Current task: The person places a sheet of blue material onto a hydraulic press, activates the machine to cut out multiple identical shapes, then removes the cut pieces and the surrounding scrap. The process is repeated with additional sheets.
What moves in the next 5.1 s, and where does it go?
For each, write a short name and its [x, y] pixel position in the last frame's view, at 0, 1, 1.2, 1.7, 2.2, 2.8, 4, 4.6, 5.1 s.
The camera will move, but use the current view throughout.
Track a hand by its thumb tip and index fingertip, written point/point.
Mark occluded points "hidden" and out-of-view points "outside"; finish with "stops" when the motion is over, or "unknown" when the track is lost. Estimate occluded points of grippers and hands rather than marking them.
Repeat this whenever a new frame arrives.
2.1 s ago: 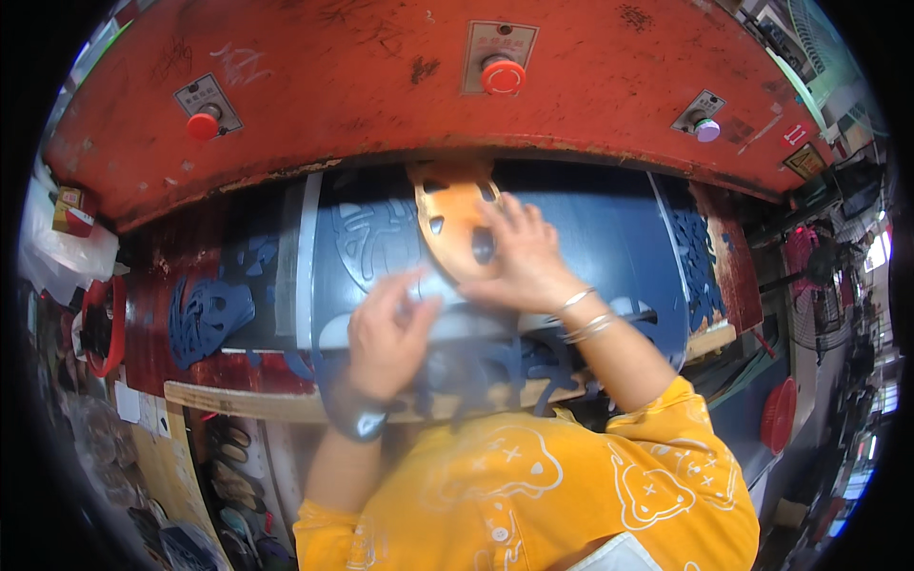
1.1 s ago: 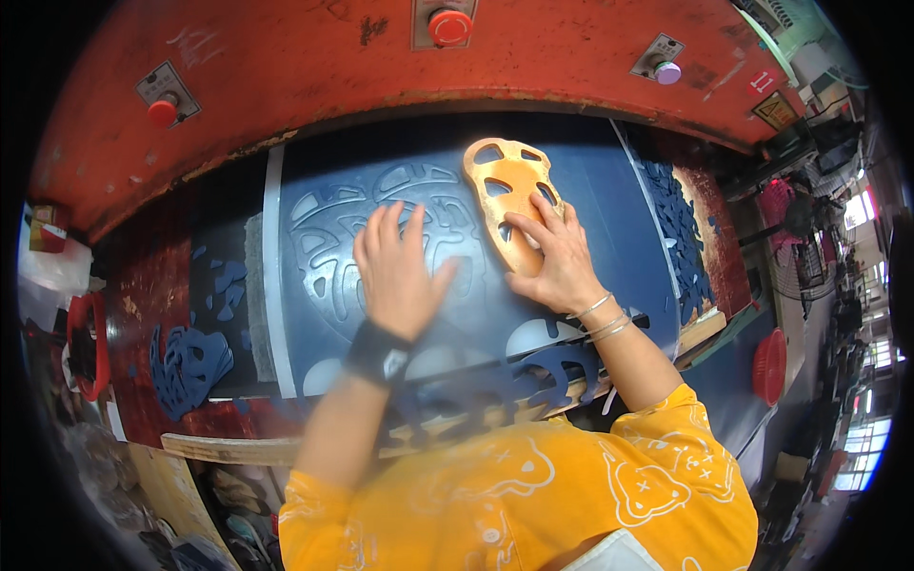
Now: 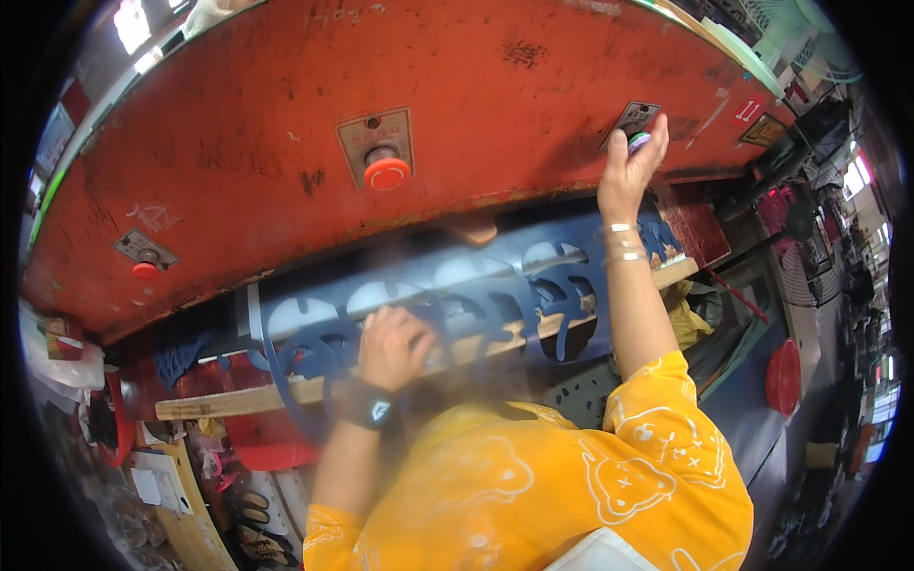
orange cutting die: [471, 228] [471, 228] [471, 228] [516, 307] [557, 267] [540, 208] [540, 208] [554, 279] [640, 282]
large blue material sheet: [443, 278] [451, 296] [450, 326] [482, 346] [490, 336] [449, 281] [519, 264] [492, 346] [487, 343]
red sliding press table with wooden edge: [443, 354] [465, 376] [472, 427] [478, 486] [478, 486] [465, 366] [471, 304] [495, 455] [495, 455]
left hand: [430, 337]/[425, 336] [444, 377]/[436, 376] [451, 410]/[442, 410] [521, 389]/[475, 339] [509, 373]/[479, 329] [474, 364]/[459, 372] [446, 320]/[429, 326] [557, 333]/[521, 289] [572, 352]/[549, 308]
right hand: [611, 134]/[662, 118] [558, 346]/[563, 336] [544, 306]/[549, 253] [523, 366]/[525, 290] [559, 331]/[556, 284] [634, 106]/[683, 95] [595, 280]/[604, 272] [548, 342]/[560, 281] [677, 286]/[640, 259]

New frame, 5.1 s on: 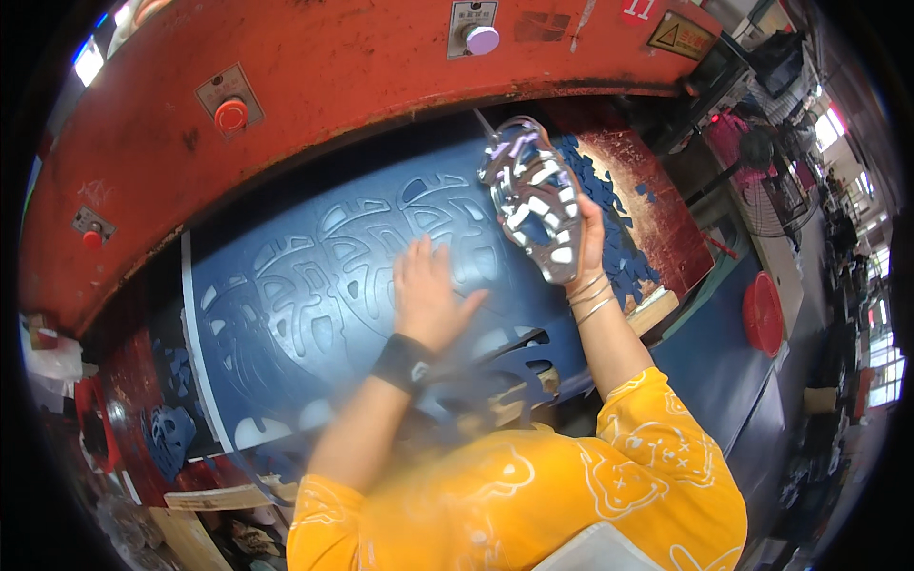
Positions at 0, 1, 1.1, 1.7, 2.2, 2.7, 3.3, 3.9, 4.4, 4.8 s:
orange cutting die: [536, 200] [604, 227] stops
large blue material sheet: [383, 293] [410, 280] [410, 280] [436, 315] [395, 285] [412, 321] [439, 312] [369, 328] [362, 316] [357, 319]
bunch of blue cut-out pieces: [460, 236] [460, 236] [460, 236] [472, 236] [156, 144] [359, 263] [347, 245] [337, 209] [205, 244] [277, 314]
left hand: [479, 293]/[443, 246] [410, 188]/[398, 185] [382, 174]/[376, 179] [480, 271]/[498, 226] [96, 188]/[88, 158] [364, 324]/[395, 279] [343, 245]/[345, 219] [316, 190]/[341, 180] [243, 291]/[244, 237] [331, 398]/[348, 349]
right hand: [580, 195]/[533, 175] [499, 188]/[504, 186] [538, 175]/[539, 178] [533, 254]/[534, 229] [503, 257]/[502, 239] [424, 285]/[435, 260] [440, 268]/[445, 247] [383, 276]/[371, 256] [420, 293]/[420, 287] [423, 295]/[421, 283]

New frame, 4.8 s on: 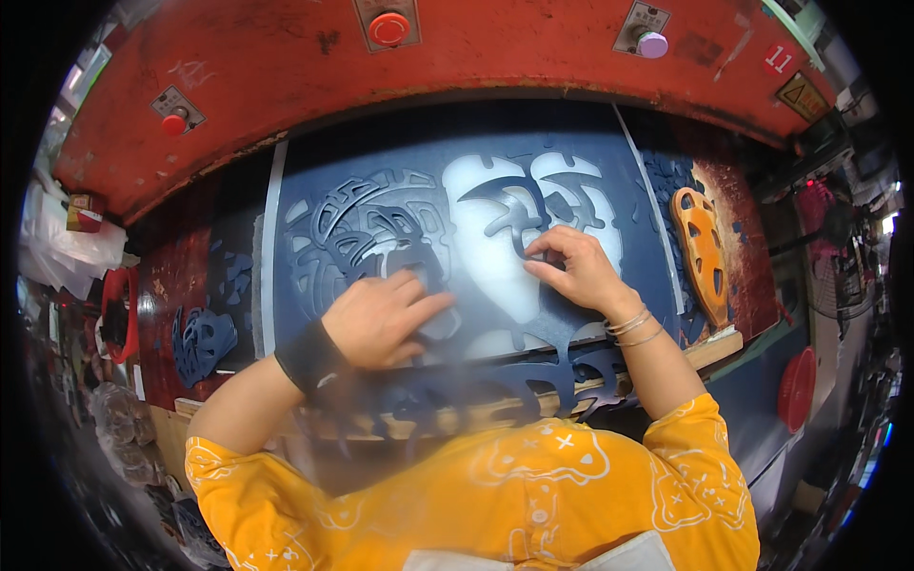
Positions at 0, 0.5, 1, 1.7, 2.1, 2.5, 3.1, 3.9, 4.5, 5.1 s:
large blue material sheet: [460, 271] [455, 252] [449, 253] [446, 283] [448, 262] [445, 245] [447, 270] [440, 230] stops
bunch of blue cut-out pieces: [378, 243] [391, 233] [369, 222] [158, 139] [300, 264] [303, 270] [273, 232] [247, 195] [287, 172] [272, 165]
left hand: [407, 344]/[445, 299] [412, 299]/[433, 263] [362, 221]/[377, 203] [123, 148]/[129, 113] [318, 334]/[343, 287] [331, 339]/[334, 289] [255, 235]/[266, 223] [204, 179]/[214, 178] [283, 177]/[284, 157] [256, 171]/[267, 155]
right hand: [533, 266]/[534, 253] [394, 166]/[391, 159] [478, 137]/[468, 109] [434, 275]/[441, 260] [370, 303]/[385, 293] [351, 279]/[359, 292] [370, 283]/[382, 257] [315, 239]/[334, 243] [281, 233]/[308, 226] [272, 231]/[298, 200]

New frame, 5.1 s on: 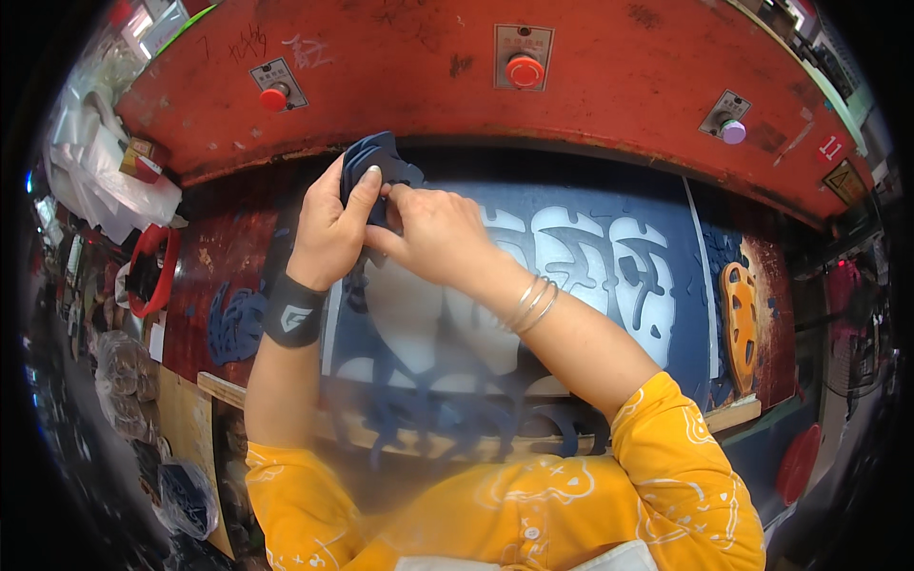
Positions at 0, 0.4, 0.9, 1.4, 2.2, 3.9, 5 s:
large blue material sheet: [531, 264] [531, 264] [531, 264] [498, 293] [541, 307] [597, 309] [595, 301]
bunch of blue cut-out pieces: [378, 171] [385, 182] [370, 197] [165, 227] [248, 316] stops
left hand: [375, 174]/[383, 161] [381, 182]/[393, 173] [322, 164]/[351, 170] [147, 218]/[149, 204] [338, 247]/[332, 232] [339, 312]/[329, 292] [323, 314]/[318, 297]
right hand: [369, 237]/[397, 212] [375, 247]/[403, 234] [444, 227]/[450, 244] [558, 277]/[558, 263] [708, 301]/[712, 283] [692, 401]/[710, 374] [698, 323]/[713, 312]

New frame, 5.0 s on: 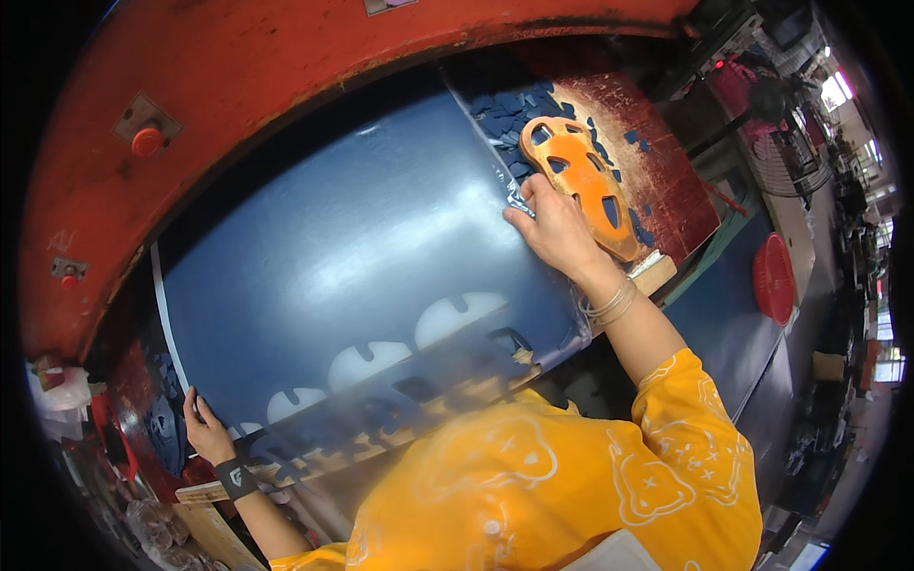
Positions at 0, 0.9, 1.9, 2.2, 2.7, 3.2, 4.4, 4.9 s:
orange cutting die: [581, 186] [599, 275] [265, 353] [204, 321] [203, 315] [197, 316] [189, 243] [194, 253]
large blue material sheet: [364, 264] [339, 273] [231, 358] [248, 321] [235, 334] [223, 327] [228, 247] [240, 226]
red sliding press table with wooden edge: [436, 410] [436, 410] [436, 410] [436, 410] [436, 410] [436, 410] [316, 311] [277, 271]
left hand: [197, 399]/[189, 387] [204, 398]/[202, 386] [248, 415]/[229, 391] [244, 409]/[229, 391] [248, 413]/[231, 396] [245, 408]/[229, 392] [223, 319]/[218, 327] [206, 277]/[203, 288]
right hand: [517, 214]/[533, 192] [649, 244]/[584, 238] [301, 421]/[301, 305] [233, 361]/[216, 309] [226, 355]/[203, 310] [218, 357]/[196, 317] outside [310, 212]/[310, 189]

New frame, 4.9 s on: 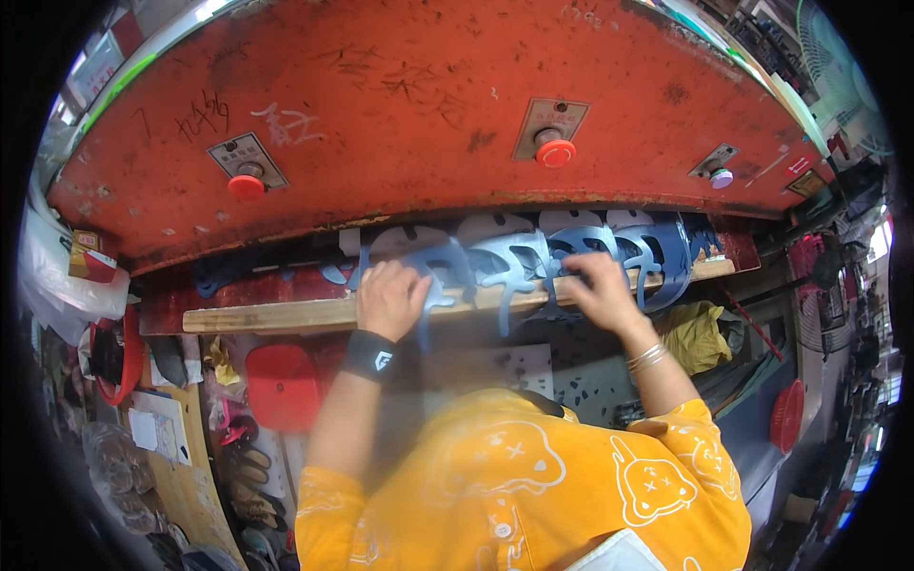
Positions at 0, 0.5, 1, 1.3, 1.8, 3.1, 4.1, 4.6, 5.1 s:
orange cutting die: [424, 247] [423, 259] [423, 271] [427, 299] [515, 310] [511, 214] [511, 214] [510, 293] [575, 286]
large blue material sheet: [514, 257] [509, 267] [542, 302] [542, 302] [500, 369] [523, 265] [539, 305] [582, 334] [539, 343]
red sliding press table with wooden edge: [471, 300] [475, 305] [464, 503] [464, 503] [464, 503] [506, 311] [511, 390] [511, 473] [511, 473]
left hand: [427, 278]/[413, 286] [428, 283]/[413, 295] [409, 346]/[392, 332] [421, 372]/[376, 318] [449, 404]/[416, 363] [469, 295]/[454, 300] [483, 374]/[463, 382] [528, 382]/[477, 325] [523, 381]/[487, 333]
right hand: [576, 279]/[578, 258] [544, 310]/[557, 289] [444, 322]/[458, 243] [422, 375]/[421, 306] [512, 378]/[515, 314] [654, 221]/[672, 205] [580, 307]/[588, 268] [513, 370]/[520, 301] [579, 347]/[576, 300]

